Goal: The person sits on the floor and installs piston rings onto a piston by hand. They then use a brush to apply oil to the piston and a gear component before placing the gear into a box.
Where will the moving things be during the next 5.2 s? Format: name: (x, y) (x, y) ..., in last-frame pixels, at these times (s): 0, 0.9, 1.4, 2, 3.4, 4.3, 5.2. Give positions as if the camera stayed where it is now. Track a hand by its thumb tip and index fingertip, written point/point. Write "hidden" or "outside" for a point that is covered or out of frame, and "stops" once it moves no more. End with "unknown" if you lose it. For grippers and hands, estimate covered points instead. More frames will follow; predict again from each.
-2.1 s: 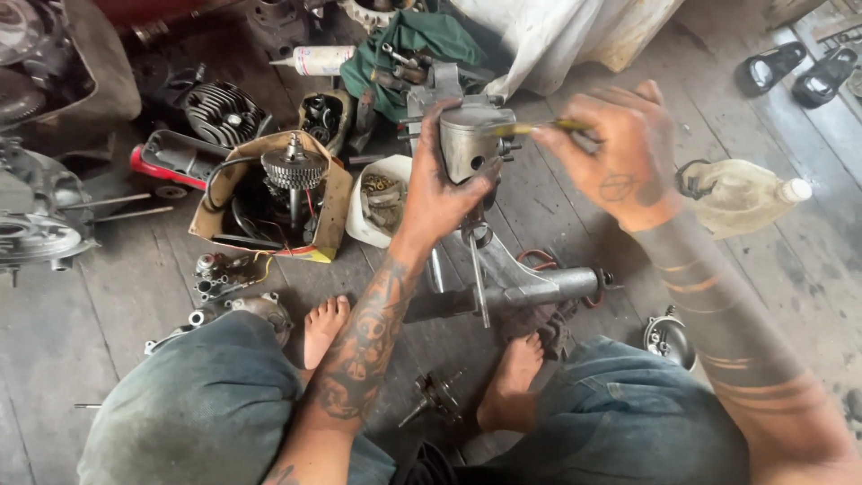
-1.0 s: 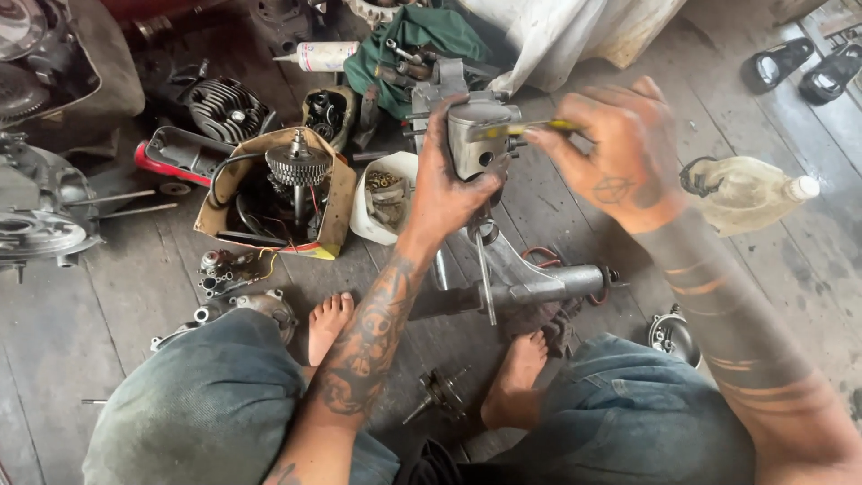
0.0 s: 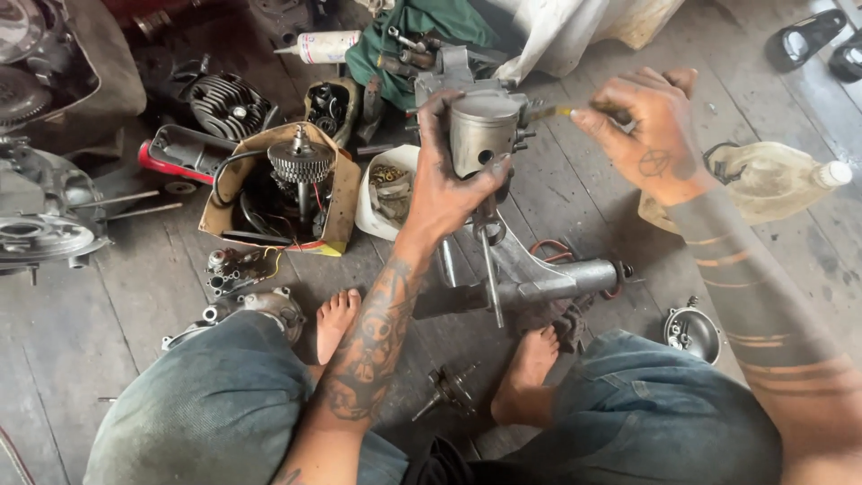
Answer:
small yellow-handled brush: (574, 113) (563, 128) (566, 130) (555, 134) stops
left hand: (502, 169)/(459, 92) (496, 162)/(462, 87) (487, 150)/(464, 76) (482, 145)/(462, 74) (486, 147)/(462, 73) (478, 143)/(457, 69) (472, 151)/(455, 76)
right hand: (568, 119)/(591, 127) (555, 133)/(569, 128) (548, 126)/(563, 139) (547, 123)/(572, 141) (541, 132)/(565, 149) (539, 130)/(567, 147) (536, 144)/(564, 144)

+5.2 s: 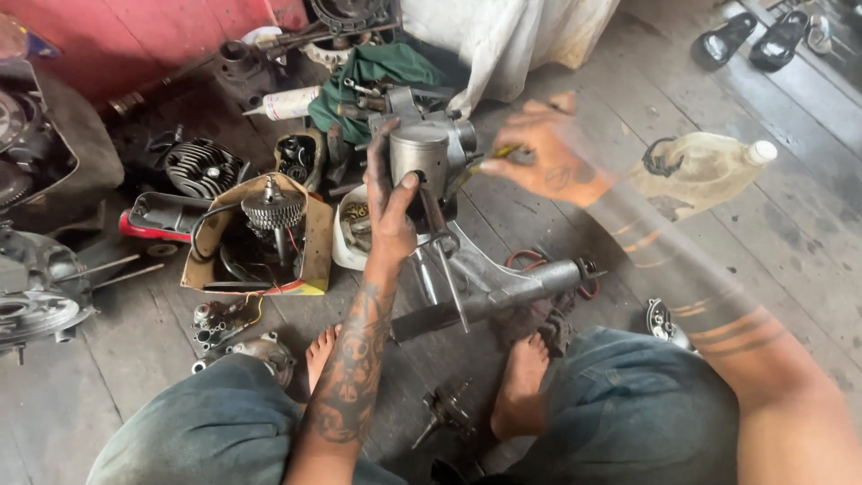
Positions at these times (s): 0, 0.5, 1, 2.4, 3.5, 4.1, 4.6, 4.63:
small yellow-handled brush: (496, 158) (489, 159) (502, 143) (489, 145) (472, 138) (483, 143) (602, 126) (605, 125)
left hand: (420, 179)/(397, 116) (419, 182)/(397, 119) (415, 181)/(395, 117) (412, 190)/(394, 128) (433, 188)/(391, 134) (436, 186)/(395, 127) (430, 164)/(389, 111) (430, 163)/(389, 109)
right hand: (481, 165)/(507, 162) (470, 167)/(497, 164) (481, 157)/(512, 150) (474, 154)/(501, 150) (454, 145)/(489, 141) (463, 145)/(504, 143) (598, 126)/(624, 138) (603, 125)/(626, 140)

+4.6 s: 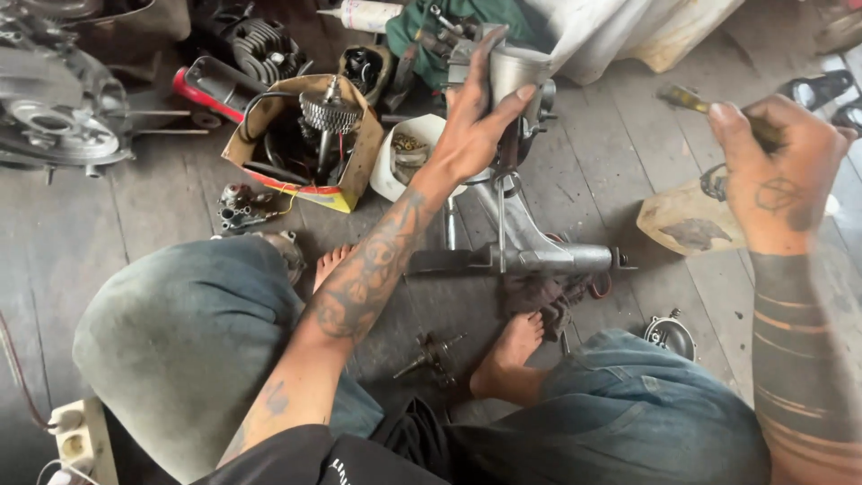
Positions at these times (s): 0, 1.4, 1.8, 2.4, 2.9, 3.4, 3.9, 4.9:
metal piston with connecting rod: (517, 86) (588, 240) (391, 85) (399, 224) (406, 232) (404, 231) (418, 225) (408, 228)
small yellow-handled brush: (715, 112) (731, 143) (736, 162) (742, 188) (722, 184) (710, 187) stops
left hand: (528, 99)/(504, 32) (591, 252)/(608, 176) (420, 111)/(407, 82) (407, 236)/(389, 210) (413, 244)/(400, 210) (409, 242)/(399, 213) (421, 235)/(421, 205) (307, 133)/(313, 133)
right hand: (714, 111)/(731, 133) (753, 145)/(742, 165) unknown

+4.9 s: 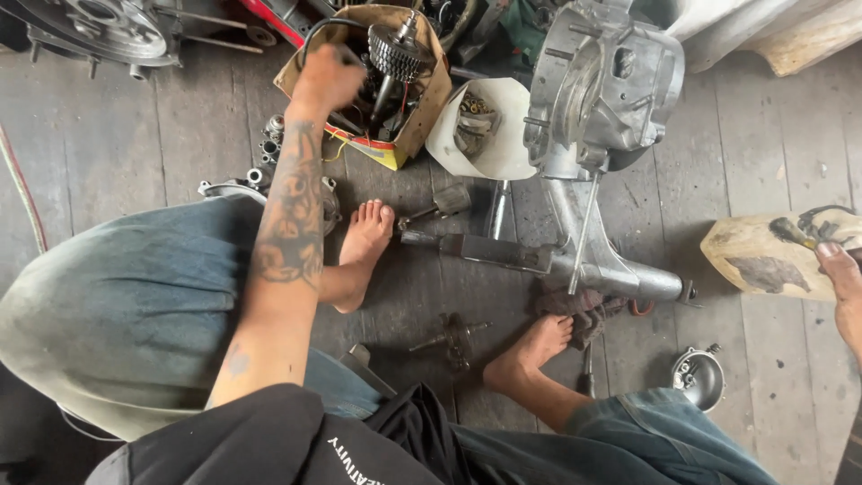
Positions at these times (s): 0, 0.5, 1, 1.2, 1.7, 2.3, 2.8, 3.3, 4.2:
small yellow-handled brush: (816, 244) (799, 241) (787, 240) (790, 239) (778, 249) (776, 265) (768, 260) (769, 263) (775, 265)
left hand: (358, 76)/(365, 76) (358, 74)/(358, 50) (354, 78)/(354, 68) (351, 80)/(350, 66) (356, 79)/(345, 63) (353, 88)/(343, 86) (357, 105)/(345, 91) (356, 113)/(358, 96) (353, 99)/(355, 107)
right hand: (833, 248)/(809, 250) (815, 240)/(813, 258) (802, 241)/(810, 258) (806, 239)/(810, 251) (790, 251)/(798, 271) (792, 264)/(799, 282) (784, 257)/(792, 282) (783, 257)/(793, 283) (787, 264)/(794, 283)

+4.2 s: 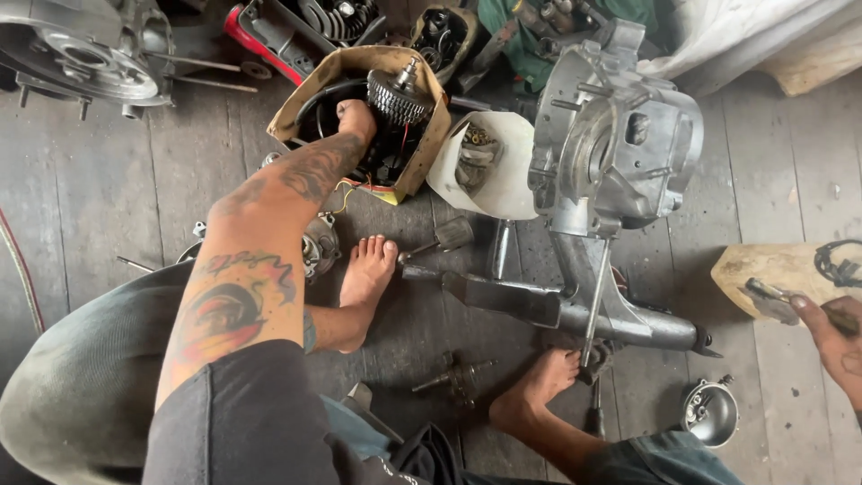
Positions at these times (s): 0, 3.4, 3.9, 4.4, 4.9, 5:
small yellow-handled brush: (791, 299) hidden hidden hidden (586, 328) (590, 327)
round clutch gear assembly: hidden outside outside (388, 225) (455, 406) (453, 388)
silver engine crankcase with swingarm: (601, 210) (601, 210) (601, 210) (601, 210) (543, 231) (544, 229)
left hand: (353, 123)/(355, 131) outside outside (334, 250)/(366, 217) (428, 407)/(446, 403) (430, 391)/(447, 389)
right hand: (803, 300)/(811, 318) (562, 354)/(571, 380) (610, 369)/(639, 376) (748, 460)/(817, 440) (538, 332)/(606, 323) (535, 333)/(607, 322)

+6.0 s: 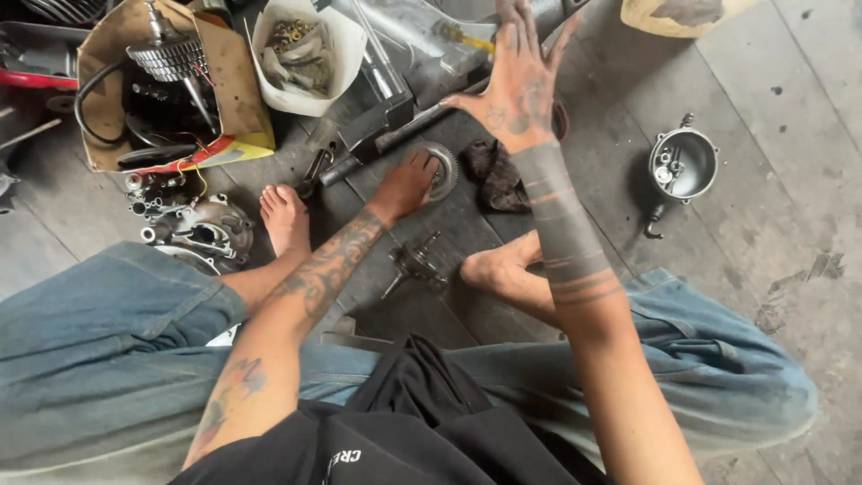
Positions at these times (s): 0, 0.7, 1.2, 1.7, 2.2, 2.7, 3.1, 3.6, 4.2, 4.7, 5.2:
small yellow-handled brush: (478, 43) (578, 126) outside (611, 34) (612, 39) (553, 89) (483, 136) (479, 102) (473, 106) (462, 70) (467, 96)
round clutch gear assembly: (428, 172) (426, 195) (474, 161) (430, 96) (433, 95) (436, 86) (444, 84) (436, 80) (432, 74) (432, 82) (427, 81)
silver engine crankcase with swingarm: (391, 22) (382, 9) outside outside outside (326, 0) stops
left hand: (428, 182)/(433, 161) (424, 201)/(427, 184) (476, 178)/(460, 168) (439, 107)/(423, 99) (440, 102)/(424, 40) (450, 149)/(420, 52) (468, 142)/(421, 51) (461, 141)/(417, 52) (454, 132)/(410, 47) (454, 144)/(415, 55) (444, 146)/(408, 57)
right hand: (442, 103)/(497, 26) (541, 117)/(557, 122) outside (550, 27)/(598, 13) (562, 35)/(606, 22) (549, 139)/(556, 108) (501, 197)/(497, 144) (477, 157)/(482, 93) (496, 173)/(486, 112) (484, 144)/(469, 77) (488, 170)/(473, 104)

